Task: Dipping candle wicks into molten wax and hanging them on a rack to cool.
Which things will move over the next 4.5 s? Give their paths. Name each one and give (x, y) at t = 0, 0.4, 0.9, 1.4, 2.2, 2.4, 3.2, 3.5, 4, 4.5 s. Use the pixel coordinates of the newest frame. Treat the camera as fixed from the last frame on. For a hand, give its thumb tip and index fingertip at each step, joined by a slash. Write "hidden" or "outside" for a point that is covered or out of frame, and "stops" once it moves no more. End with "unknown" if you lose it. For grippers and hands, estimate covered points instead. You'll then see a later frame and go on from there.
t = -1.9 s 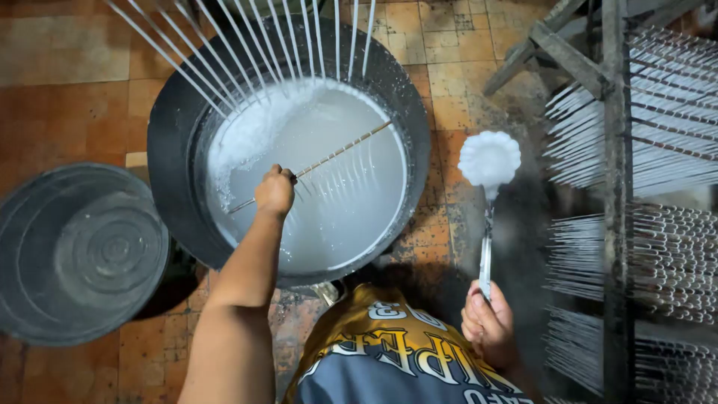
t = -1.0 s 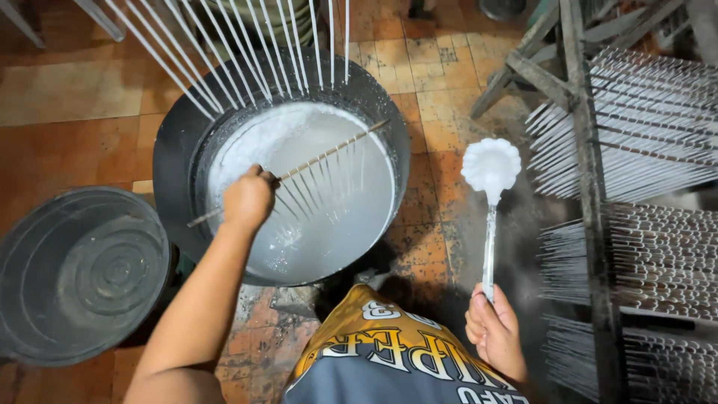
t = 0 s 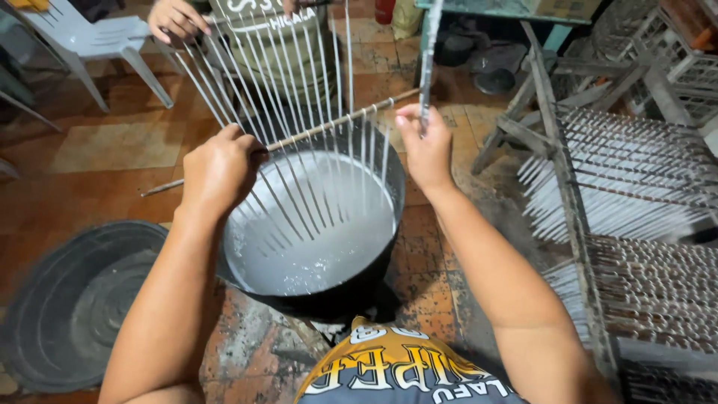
wax-coated metal ladle: (432, 39) (392, 33) (397, 33) (477, 58) outside outside hidden hidden hidden hidden
wooden rod with hanging wicks: (286, 141) (278, 132) (277, 128) (276, 134) (272, 114) (269, 86) (461, 188) (652, 382) outside outside
left hand: (258, 158)/(256, 153) (246, 147)/(245, 143) (246, 144)/(245, 140) (236, 137)/(245, 135) (263, 128)/(245, 116) (260, 98)/(244, 81) (350, 280)/(352, 278) (595, 354)/(597, 348) outside outside
right hand: (399, 118)/(402, 112) (375, 103)/(372, 91) (381, 96)/(376, 89) (439, 140)/(435, 132) outside/(645, 379) outside outside unknown

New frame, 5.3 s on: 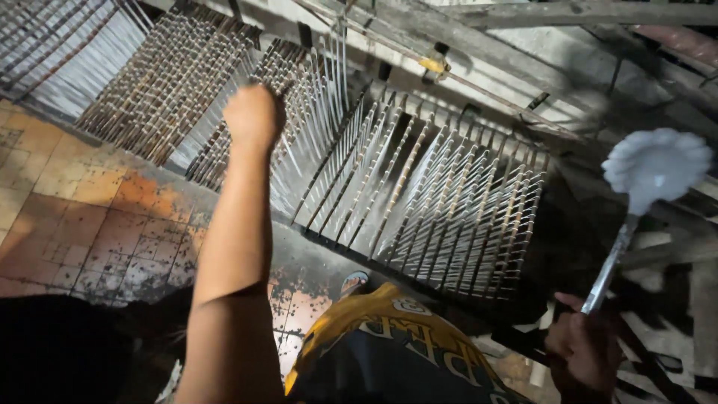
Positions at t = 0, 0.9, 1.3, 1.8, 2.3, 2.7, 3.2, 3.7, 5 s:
wax-coated metal ladle: (630, 224) (588, 209) (580, 199) (575, 196) (574, 197) (556, 190) (537, 191) (532, 190) (203, 59)
wooden rod with hanging wicks: (273, 101) (308, 149) (310, 151) (309, 154) (307, 157) (307, 153) (307, 153) (307, 153) hidden
wooden rod with hanging wicks: hidden hidden hidden hidden hidden hidden (292, 132) (292, 132) outside
left hand: (273, 97)/(263, 108) (300, 156)/(303, 164) (301, 159)/(306, 163) (303, 162)/(308, 164) (310, 160)/(310, 167) (250, 192)/(257, 196) (257, 196)/(253, 195) (261, 193)/(253, 195) outside
right hand: (582, 313)/(559, 294) (547, 303)/(529, 285) (545, 294)/(529, 278) (547, 294)/(527, 275) (545, 292)/(525, 274) (530, 284)/(513, 269) (511, 283)/(496, 267) (507, 282)/(491, 267) (259, 144)/(250, 149)

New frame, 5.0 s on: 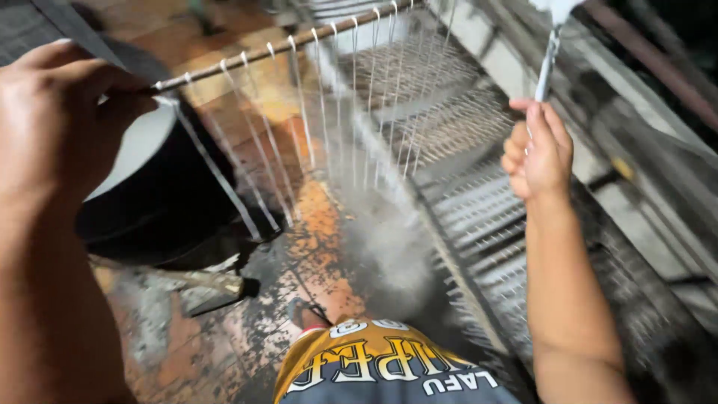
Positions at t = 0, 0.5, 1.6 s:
wax-coated metal ladle: (555, 34) outside outside
wooden rod with hanging wicks: (168, 84) (10, 107) outside
left hand: (162, 100)/(144, 83) outside outside
right hand: (535, 103)/(516, 106) outside/(285, 8) outside

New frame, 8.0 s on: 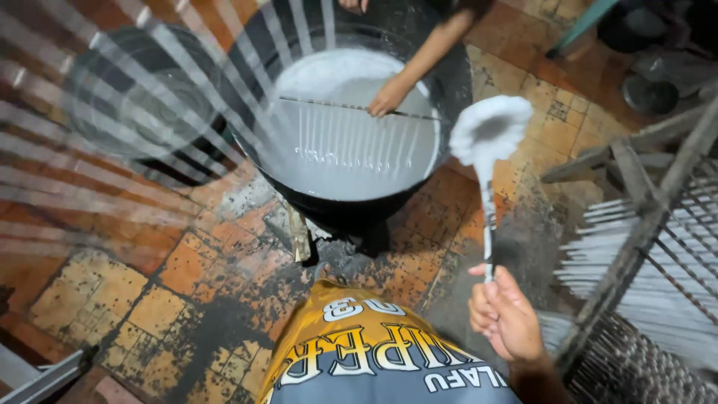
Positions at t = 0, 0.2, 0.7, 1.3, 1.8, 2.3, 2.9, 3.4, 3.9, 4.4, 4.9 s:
wax-coated metal ladle: (487, 191) (536, 209) (584, 235) (558, 227) (540, 228) (526, 230) (517, 218) (509, 209) (509, 208) (517, 216) (543, 214)
wooden rod with hanging wicks: hidden hidden outside (315, 61) (331, 100) (342, 103) (340, 110) (338, 112) (337, 115) (339, 110) (334, 69)
right hand: (488, 286)/(472, 273) (518, 301)/(504, 288) (535, 315)/(530, 311) (509, 298)/(508, 294) (497, 296)/(496, 291) (486, 288)/(484, 289) (471, 276)/(470, 276) (463, 263)/(462, 263) (463, 260)/(463, 260) (473, 271)/(473, 272) (500, 279)/(501, 282)

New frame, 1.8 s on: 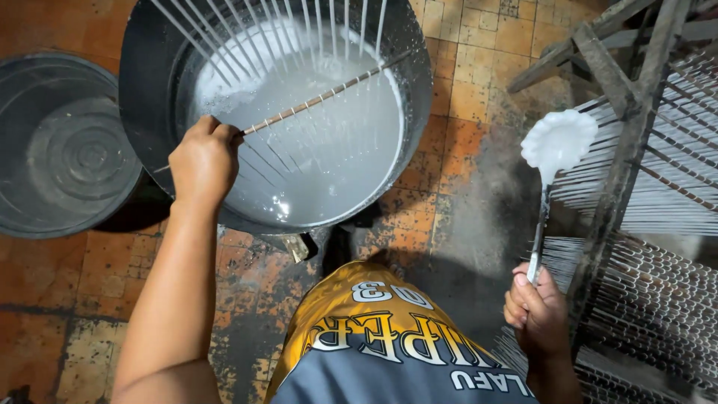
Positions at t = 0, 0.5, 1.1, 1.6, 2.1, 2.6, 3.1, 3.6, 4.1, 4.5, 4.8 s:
wax-coated metal ladle: (545, 195) (530, 199) (517, 186) (505, 177) (504, 174) (514, 180) (545, 179) (554, 187) (545, 195) (544, 194) (532, 197)
wooden rod with hanging wicks: (275, 119) (286, 102) (285, 105) (283, 106) (284, 109) (284, 105) (264, 81) (186, 13) (196, 27) (204, 36) (209, 43)
left hand: (238, 138)/(232, 136) (254, 119)/(253, 118) (263, 117)/(263, 119) (263, 117)/(265, 118) (265, 119)/(266, 120) (263, 115)/(265, 117) (222, 100)/(217, 101) (144, 41)/(113, 48) unknown
right hand: (519, 279)/(517, 273) (506, 273)/(504, 273) (487, 265)/(486, 263) (474, 251)/(473, 250) (473, 247)/(474, 246) (486, 254)/(486, 254) (518, 259)/(518, 261) (532, 271)/(532, 270) (526, 276)/(526, 277) (524, 275)/(523, 275) (516, 275)/(516, 277)

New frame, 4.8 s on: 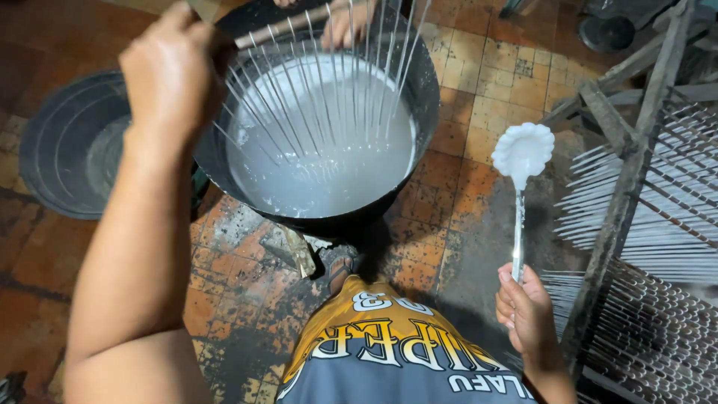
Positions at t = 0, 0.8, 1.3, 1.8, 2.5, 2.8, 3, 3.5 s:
wax-coated metal ladle: (519, 200) (512, 203) (507, 204) (496, 198) (488, 195) (493, 185) (491, 168) (418, 117)
wooden rod with hanging wicks: (258, 37) (312, 127) (315, 127) (315, 129) (316, 131) (313, 122) (303, 98) outside
left hand: (214, 46)/(211, 45) (286, 136)/(283, 136) (292, 135)/(292, 137) (292, 137)/(293, 139) (293, 138)/(294, 140) (290, 125)/(290, 128) (276, 104)/(273, 105) (203, 4)/(193, 3)
right hand: (503, 273)/(504, 276) (492, 273)/(492, 272) (478, 268)/(479, 268) (468, 259)/(465, 265) (456, 254)/(456, 256) (472, 253)/(464, 251) (493, 243)/(480, 236) (473, 142)/(460, 135)

